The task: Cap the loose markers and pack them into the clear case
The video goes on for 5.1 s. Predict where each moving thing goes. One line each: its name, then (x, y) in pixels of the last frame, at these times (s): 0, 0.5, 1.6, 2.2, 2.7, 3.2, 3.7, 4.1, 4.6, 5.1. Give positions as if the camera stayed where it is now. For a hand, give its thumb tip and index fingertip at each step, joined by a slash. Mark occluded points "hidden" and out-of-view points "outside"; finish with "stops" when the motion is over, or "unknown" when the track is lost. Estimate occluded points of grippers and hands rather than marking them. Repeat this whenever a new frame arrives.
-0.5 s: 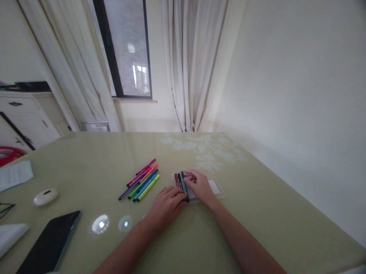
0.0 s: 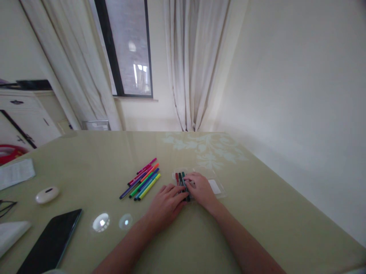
yellow marker: (150, 186) (150, 186) (157, 183) (180, 180) (186, 181) (193, 182) (187, 182) (188, 181) (188, 182) (190, 184)
left hand: (184, 202)/(189, 195) (183, 203)/(189, 194) (156, 181)/(153, 185) (176, 188)/(175, 184) (186, 202)/(187, 193) (186, 208)/(193, 191) (185, 208)/(193, 195) (184, 207)/(194, 196) (185, 207)/(194, 195) (162, 182)/(162, 181)
right hand: (187, 182)/(182, 180) (186, 181)/(181, 178) (190, 175)/(186, 173) (187, 174)/(187, 174) (187, 175)/(188, 168) (192, 175)/(192, 171) (187, 179)/(186, 177) (187, 180)/(185, 176) (192, 181)/(185, 182) (196, 178)/(187, 176)

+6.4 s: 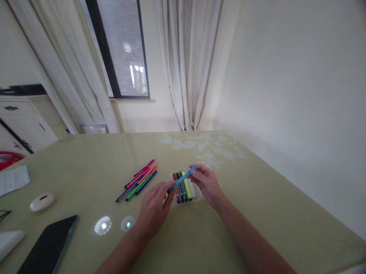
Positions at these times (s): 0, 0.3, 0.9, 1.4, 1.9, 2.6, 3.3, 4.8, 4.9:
light blue marker: (182, 179) (188, 177) (191, 185) (188, 185) stops
dark blue marker: (146, 183) (146, 183) (146, 183) (146, 183) (146, 183) (151, 179) (178, 186) (188, 186) (188, 186)
left hand: (174, 192)/(176, 185) (181, 199)/(181, 187) (184, 207)/(192, 195) (183, 209)/(193, 196) (185, 210)/(192, 195) (148, 184)/(145, 182) (177, 193)/(174, 194) (184, 208)/(193, 194) (183, 208)/(193, 196)
right hand: (191, 172)/(190, 168) (191, 170)/(188, 166) (190, 178)/(187, 173) (189, 181)/(185, 180) (188, 181)/(185, 181) (191, 174)/(188, 174) (181, 180)/(179, 182) (189, 180)/(187, 173) (189, 181)/(186, 175)

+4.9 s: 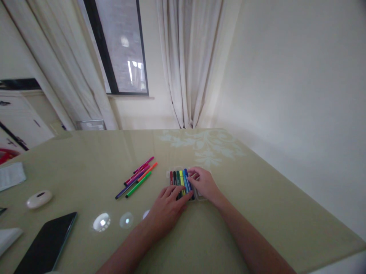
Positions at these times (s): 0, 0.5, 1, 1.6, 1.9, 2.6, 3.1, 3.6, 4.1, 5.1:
bright green marker: (139, 185) (139, 185) (139, 185) (144, 179) (147, 177) (147, 179) (149, 177) (168, 175) (179, 182) (192, 176)
clear plastic marker case: (193, 184) (193, 184) (193, 185) (187, 185) (187, 185) (187, 185) (186, 185) (186, 178) stops
left hand: (183, 204)/(193, 193) (183, 204)/(192, 192) (185, 205)/(191, 192) (157, 179)/(156, 182) (146, 181)/(144, 183) (145, 181)/(143, 182) (148, 178)/(146, 180) (163, 178)/(167, 175) (176, 186)/(180, 177) (187, 193)/(185, 188)
right hand: (189, 177)/(186, 172) (190, 178)/(187, 178) (193, 178)/(187, 178) (194, 177)/(187, 176) (197, 171)/(190, 170) (197, 171)/(190, 170) (178, 210)/(175, 185) (180, 178)/(178, 177) (182, 178)/(179, 178) (193, 168)/(191, 166)

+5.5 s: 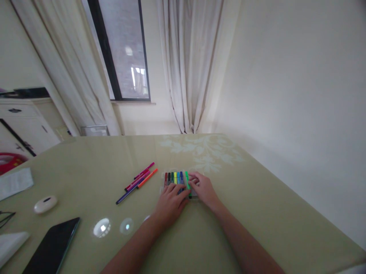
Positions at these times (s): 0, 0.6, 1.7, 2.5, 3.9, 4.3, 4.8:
orange marker: (148, 179) (148, 179) (180, 185) (186, 182) (192, 184) stops
left hand: (185, 200)/(191, 192) (165, 182)/(166, 179) (178, 191)/(179, 188) (181, 195)/(186, 184) (187, 206)/(194, 195) (186, 205)/(193, 196) (174, 191)/(177, 186)
right hand: (190, 183)/(187, 176) (190, 182)/(187, 183) (183, 179)/(182, 185) (190, 174)/(186, 173) (191, 181)/(189, 180) (191, 181)/(191, 187) (190, 181)/(190, 185)

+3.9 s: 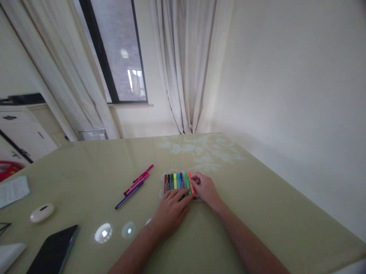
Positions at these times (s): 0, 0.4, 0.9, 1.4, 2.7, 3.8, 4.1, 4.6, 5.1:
purple marker: (130, 195) (130, 195) (130, 195) (144, 184) (185, 181) (195, 186) (194, 186) (195, 187) (193, 189)
pink marker: (137, 184) (137, 184) (137, 184) (137, 184) (137, 184) (137, 184) (137, 184) (146, 176) (152, 181)
left hand: (187, 207)/(194, 196) (187, 206)/(194, 196) (174, 192)/(177, 187) (146, 183)/(145, 184) (177, 191)/(178, 184) (189, 209)/(195, 195) (192, 211)/(196, 197) (146, 181)/(148, 178) (150, 181)/(150, 183)
right hand: (191, 181)/(190, 180) (191, 182)/(191, 187) (190, 181)/(190, 185) (192, 179)/(190, 182) (193, 172)/(192, 168) (194, 183)/(191, 177) (194, 185)/(191, 186) (194, 180)/(193, 184) (192, 178)/(191, 181)

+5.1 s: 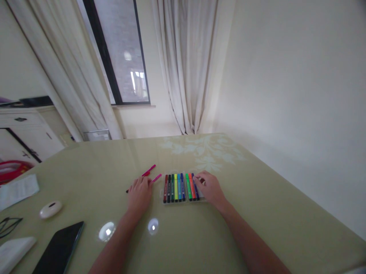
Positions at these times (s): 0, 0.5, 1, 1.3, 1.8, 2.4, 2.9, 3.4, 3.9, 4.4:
pink marker: (154, 180) (181, 184) (185, 180) (204, 177) (197, 187) (195, 187) (195, 187) (197, 192) stops
red marker: (143, 177) (143, 177) (143, 177) (143, 177) (143, 177) (143, 177) (143, 177) (141, 179) (163, 178) (203, 172)
left hand: (152, 181)/(153, 183) (181, 192)/(184, 185) (180, 194)/(184, 185) (190, 207)/(196, 196) (195, 214)/(201, 199) (197, 216)/(202, 200) (199, 218)/(203, 200) (142, 181)/(138, 181) (161, 179)/(163, 181) (187, 201)/(190, 189)
right hand: (194, 178)/(192, 181) (189, 177)/(188, 180) (193, 174)/(189, 173) (205, 169)/(203, 170) (198, 180)/(196, 176) (197, 181)/(193, 179) (200, 182)/(194, 182) (201, 178)/(194, 177) (191, 179)/(188, 178) (204, 165)/(201, 168)

